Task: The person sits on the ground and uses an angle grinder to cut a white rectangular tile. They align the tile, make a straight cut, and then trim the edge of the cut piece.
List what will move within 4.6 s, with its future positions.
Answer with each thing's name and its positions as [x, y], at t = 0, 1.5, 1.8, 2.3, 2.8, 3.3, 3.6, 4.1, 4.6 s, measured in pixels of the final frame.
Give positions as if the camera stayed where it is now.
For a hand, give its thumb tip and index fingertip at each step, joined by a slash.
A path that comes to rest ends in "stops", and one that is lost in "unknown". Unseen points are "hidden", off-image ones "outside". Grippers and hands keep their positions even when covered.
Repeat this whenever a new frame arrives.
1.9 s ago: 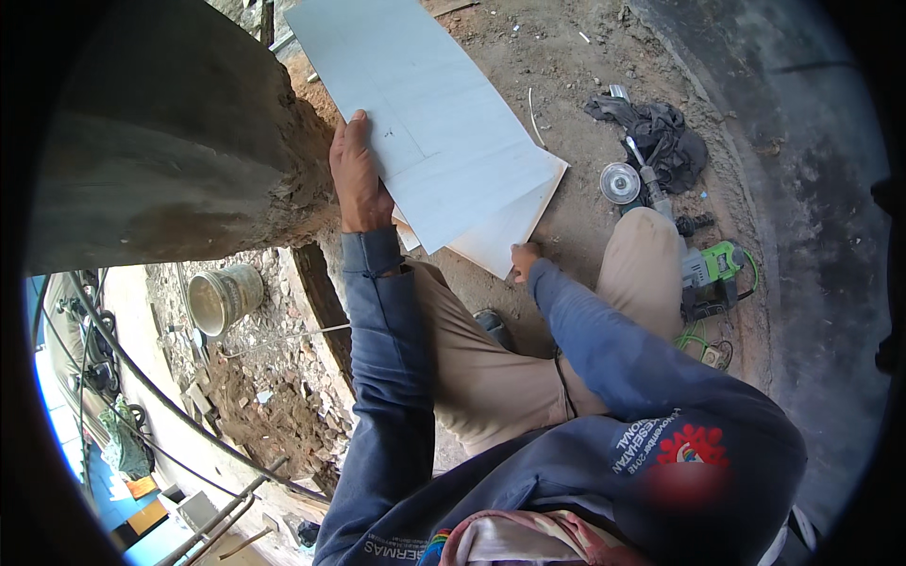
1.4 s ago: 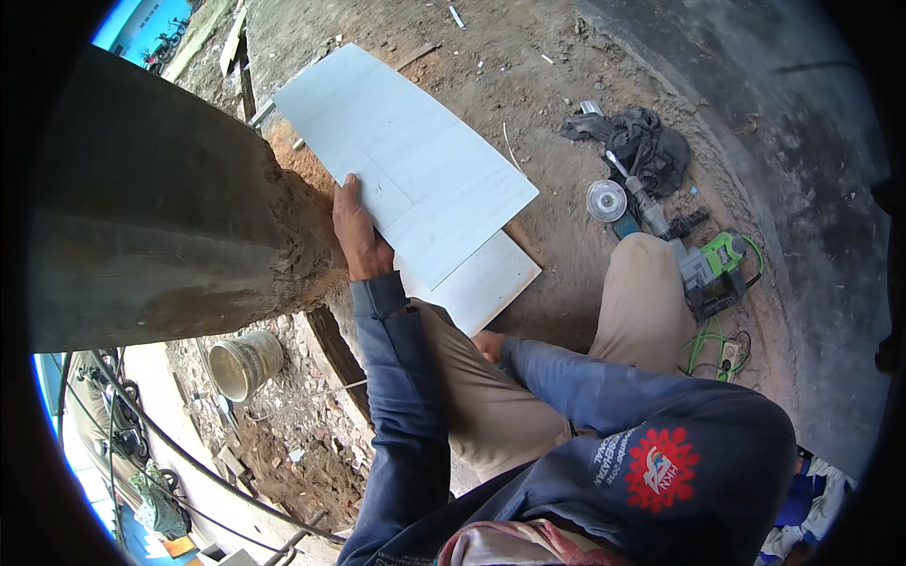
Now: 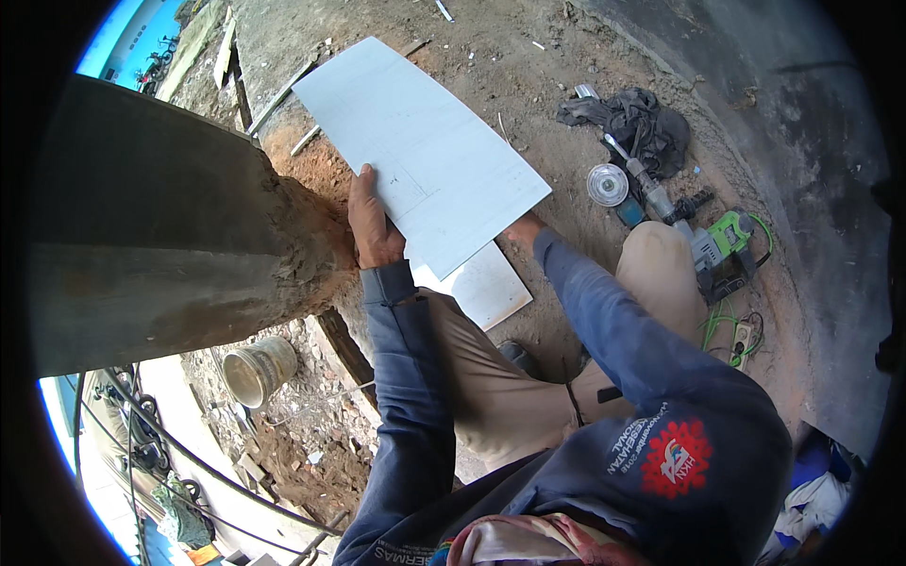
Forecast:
long white rectangular tile: [422, 153] [540, 180] [549, 201] [535, 206] [501, 228] [481, 190] [492, 188] [490, 205] [495, 183]
square white tile with rust-colored stain: [481, 286] [438, 272] [438, 273] [433, 282] [448, 291] stops
left hand: [365, 167]/[377, 157] [437, 236]/[425, 225] [468, 205]/[450, 190] [476, 238]/[480, 234] [461, 295]/[478, 289] [451, 292]/[457, 280] [432, 283]/[434, 274] [434, 287]/[434, 278] [455, 253]/[458, 245]
right hand: [497, 206]/[495, 202] [557, 122]/[561, 130] [558, 143]/[559, 151] [545, 151]/[549, 161] [516, 174]/[517, 183] [535, 158]/[532, 163] [532, 190]/[530, 188] [525, 203]/[522, 205] [538, 173]/[534, 177]

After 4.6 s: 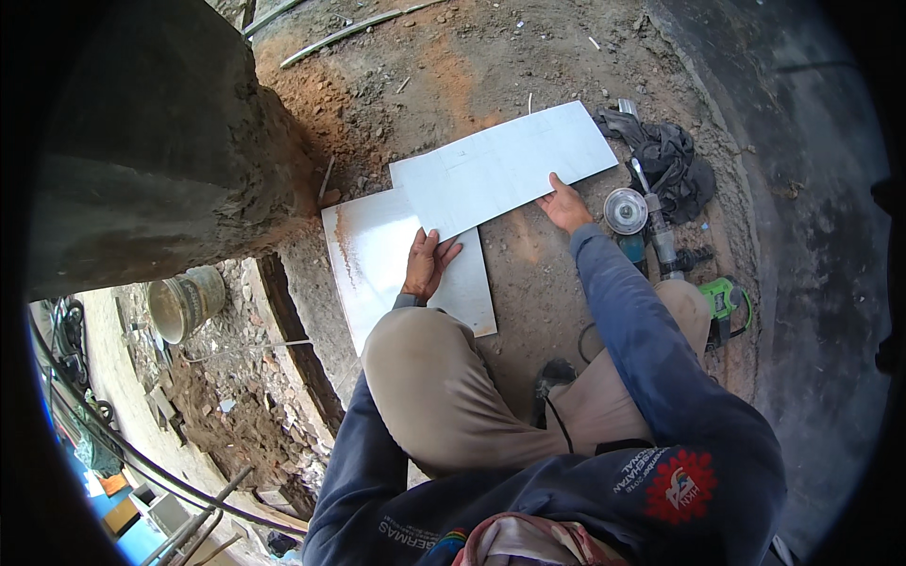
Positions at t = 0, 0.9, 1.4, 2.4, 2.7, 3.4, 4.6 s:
teal angle grinder: [630, 233] [635, 236] [644, 226] [664, 212] [630, 221] [621, 218] [638, 191]
left hand: [434, 230]/[439, 222] [414, 231]/[416, 242] [499, 214]/[485, 209] [622, 241]/[576, 211] [622, 252]/[586, 219] [629, 253]/[587, 218] [608, 253]/[567, 184]
right hand: [550, 171]/[542, 173] [631, 248]/[645, 245] [620, 250]/[639, 237] [625, 158]/[586, 169] [620, 160]/[589, 174] [630, 147]/[598, 159] [629, 149]/[581, 161]

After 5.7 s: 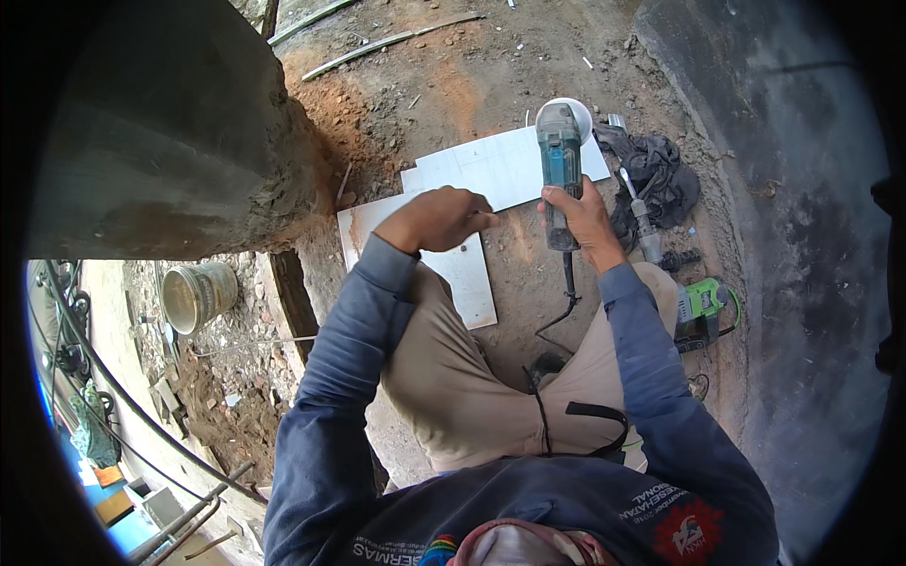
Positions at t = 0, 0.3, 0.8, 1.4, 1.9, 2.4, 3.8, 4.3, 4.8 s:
long white rectangular tile: [503, 168] [519, 166] [521, 164] [524, 165] [524, 166] [523, 167] [525, 167] [524, 167] hidden
teal angle grinder: [561, 170] [485, 149] [438, 161] stops
left hand: [491, 225]/[483, 216] [452, 232]/[431, 200] [442, 234]/[426, 205] [437, 221]/[424, 197] stops
right hand: [546, 189]/[552, 183] [472, 190]/[499, 179] [436, 195]/[458, 182] stops

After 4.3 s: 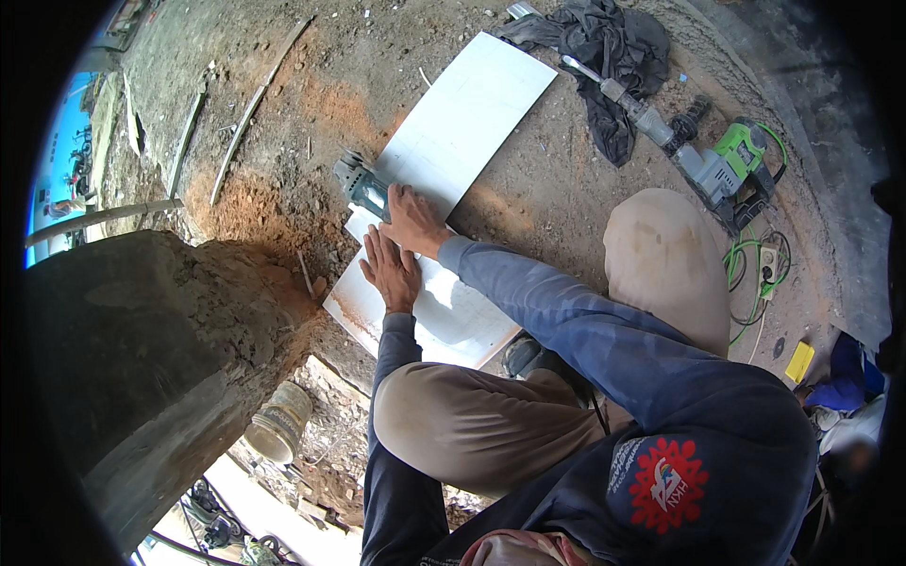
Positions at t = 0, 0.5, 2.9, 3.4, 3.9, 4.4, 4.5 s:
teal angle grinder: [365, 187] [366, 187] [380, 198] [376, 195] [369, 188] [373, 191] [375, 193]
right hand: [386, 224]/[397, 189] [389, 223]/[397, 190] [406, 238]/[416, 201] [398, 234]/[410, 202] [386, 226]/[400, 190] [390, 228]/[405, 194] [391, 228]/[406, 196]

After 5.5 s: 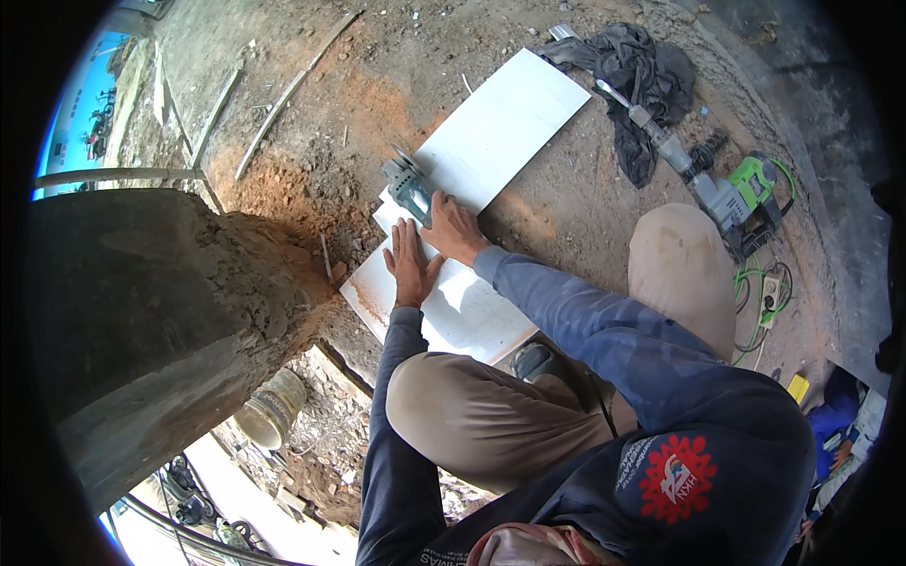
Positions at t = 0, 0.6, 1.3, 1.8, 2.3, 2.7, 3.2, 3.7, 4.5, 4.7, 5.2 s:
long white rectangular tile: [494, 139] [494, 139] [458, 169] [479, 165] [510, 214] [480, 235] [431, 207] [444, 199] [457, 206] [460, 204] [467, 202]
teal angle grinder: [411, 191] [410, 190] [454, 14] [634, 44] [617, 38] [607, 41] [556, 57] [509, 82] [503, 100] [502, 101] [520, 103]
left hand: [444, 257]/[409, 221] [445, 257]/[409, 221] [404, 204]/[382, 195] [414, 191]/[411, 192] [464, 235]/[474, 228] [459, 277]/[465, 265] [452, 257]/[455, 246] [487, 257]/[494, 250] [492, 251]/[495, 266] [488, 245]/[488, 264] [415, 232]/[386, 232]
right hand: [426, 227]/[443, 200] [426, 227]/[444, 199] [442, 60]/[481, 40] [628, 63]/[626, 67] [607, 53]/[602, 57] [598, 58]/[597, 61] [553, 85]/[559, 82] [515, 124]/[523, 110] [510, 136]/[517, 123] [511, 137]/[519, 127] [528, 136]/[534, 127]

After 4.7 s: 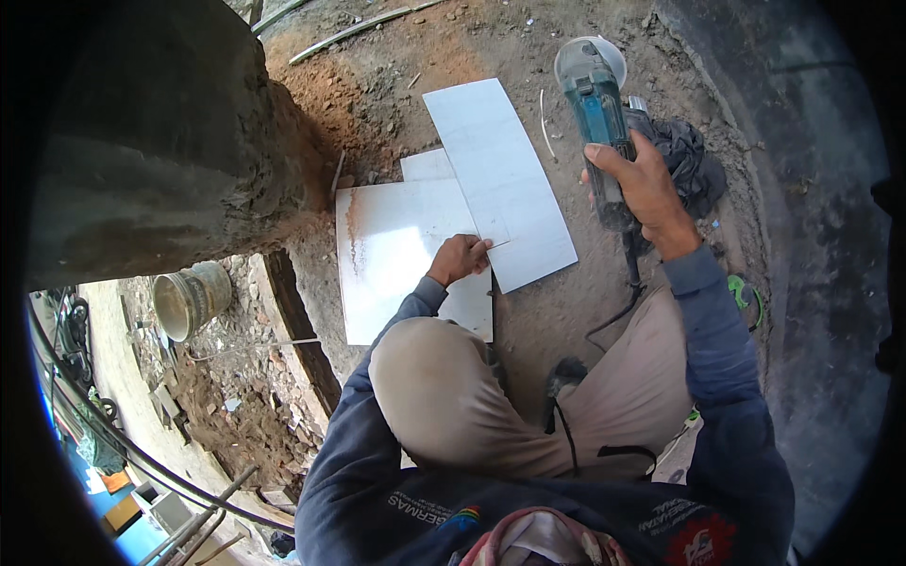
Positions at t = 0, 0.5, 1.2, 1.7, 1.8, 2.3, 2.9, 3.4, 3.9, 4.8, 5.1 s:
square white tile with rust-colored stain: [408, 258] [418, 267] [413, 275] [412, 275] [407, 274] [411, 279] [407, 266] [405, 268] [410, 272] [417, 292] [417, 293]
teal angle grinder: [597, 120] [613, 129] [629, 138] [648, 155] [656, 158] [652, 151] [647, 148] [609, 133] [456, 111] [428, 102] [428, 102]
left hand: [487, 239]/[477, 256] [427, 195]/[400, 183] [417, 192]/[403, 193] [436, 195]/[407, 191] [431, 198]/[402, 199] [415, 204]/[399, 199] [474, 227]/[466, 223] [473, 214]/[442, 182] [478, 220]/[458, 187] [463, 235]/[443, 197] [461, 235]/[444, 198]
right hand: [593, 148]/[594, 147] [610, 153]/[608, 152] [628, 168]/[621, 168] [648, 182]/[635, 178] [656, 184]/[642, 181] [655, 181]/[641, 168] [650, 168]/[635, 167] [601, 167]/[609, 156] [458, 152]/[483, 129] [422, 138]/[450, 119] [424, 136]/[450, 119]

